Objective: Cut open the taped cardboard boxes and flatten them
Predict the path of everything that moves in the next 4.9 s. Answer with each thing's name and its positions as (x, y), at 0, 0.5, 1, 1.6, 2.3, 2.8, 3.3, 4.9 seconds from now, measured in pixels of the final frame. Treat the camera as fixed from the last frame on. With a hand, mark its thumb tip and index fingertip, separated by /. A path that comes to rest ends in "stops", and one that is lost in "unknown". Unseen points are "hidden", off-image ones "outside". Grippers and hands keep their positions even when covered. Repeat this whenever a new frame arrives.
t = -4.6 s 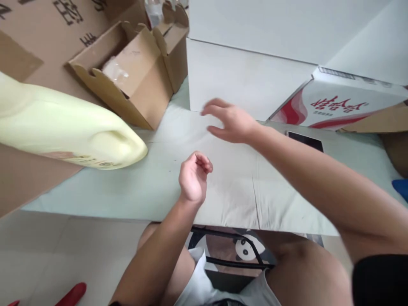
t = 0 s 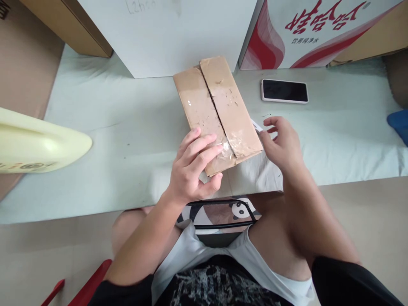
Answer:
brown taped cardboard box: (217, 112) (217, 111) (216, 111) (214, 112) (217, 112) (220, 115) (211, 112) (215, 178)
white utility knife: (258, 128) (340, 87) (312, 175) (291, 190) (309, 194) (315, 211) (354, 166) hidden
left hand: (219, 173)/(224, 149) (220, 173)/(223, 149) (221, 173)/(225, 147) (220, 174)/(223, 149) (220, 174)/(226, 150) (222, 177)/(227, 153) (219, 178)/(202, 144) (161, 137)/(190, 139)
right hand: (261, 133)/(261, 125) (299, 108)/(306, 111) (268, 160)/(294, 163) (251, 180)/(264, 182) (261, 169)/(274, 182) (265, 177)/(279, 197) (302, 133)/(301, 129) (267, 135)/(261, 111)

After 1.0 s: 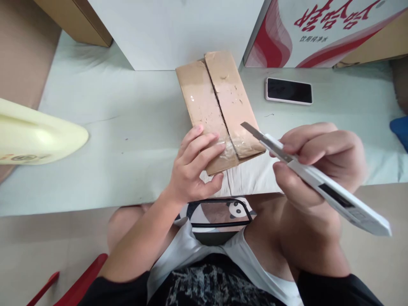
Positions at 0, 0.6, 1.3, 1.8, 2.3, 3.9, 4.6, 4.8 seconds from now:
brown taped cardboard box: (219, 109) (217, 110) (220, 110) (223, 113) (215, 109) (215, 178) (223, 174) (217, 171)
white utility knife: (319, 181) (295, 195) (314, 200) (320, 219) (360, 172) hidden hidden hidden
left hand: (222, 174)/(227, 147) (221, 174)/(225, 149) (220, 174)/(228, 150) (223, 177)/(229, 153) (219, 179)/(204, 143) (161, 134)/(191, 137) (169, 168)/(195, 160) (158, 139)/(197, 144)
right hand: (272, 163)/(300, 168) (253, 183)/(267, 186) (264, 172)/(278, 186) (269, 181)/(283, 203) (307, 136)/(307, 131) (270, 137)/(266, 111) (283, 134)/(282, 109) (285, 128)/(285, 108)

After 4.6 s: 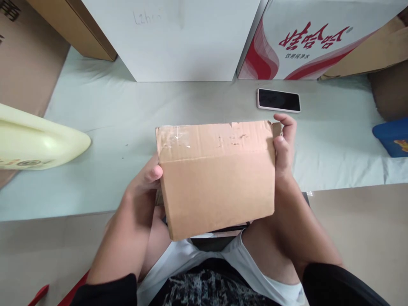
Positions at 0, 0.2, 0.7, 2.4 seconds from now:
brown taped cardboard box: (217, 177) (211, 174) (189, 138) (207, 127)
left hand: (166, 171)/(191, 164) (158, 145)/(193, 149) (115, 124)/(158, 116) (134, 136)/(163, 126)
right hand: (270, 139)/(269, 118) (273, 134)/(273, 117) (233, 150)/(245, 124) (217, 164)/(215, 165)

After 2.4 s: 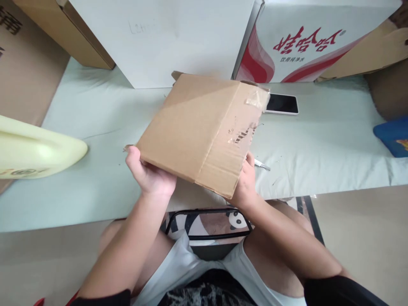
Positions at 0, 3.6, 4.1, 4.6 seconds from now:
brown taped cardboard box: (204, 132) (370, 64) (396, 34) (381, 38)
left hand: (128, 143)/(159, 133) (135, 146)/(175, 145) unknown
right hand: (215, 169)/(213, 170) (336, 85)/(340, 87) (360, 70)/(361, 63) unknown

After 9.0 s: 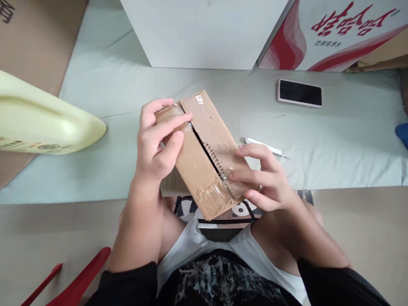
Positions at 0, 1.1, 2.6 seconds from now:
brown taped cardboard box: (204, 155) (208, 93) (226, 121)
right hand: (245, 195)/(229, 179) (262, 181)/(262, 135) (268, 145)/(264, 138)

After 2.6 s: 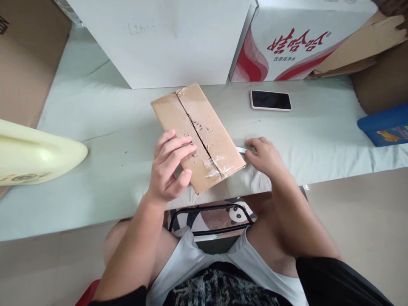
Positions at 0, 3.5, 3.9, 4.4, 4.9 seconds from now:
white utility knife: (242, 150) (283, 187) (283, 189) (275, 199) (278, 195)
right hand: (249, 150)/(245, 144) (260, 193)/(263, 177) (265, 196)/(271, 182) (249, 199)/(247, 186) (246, 195)/(243, 180)

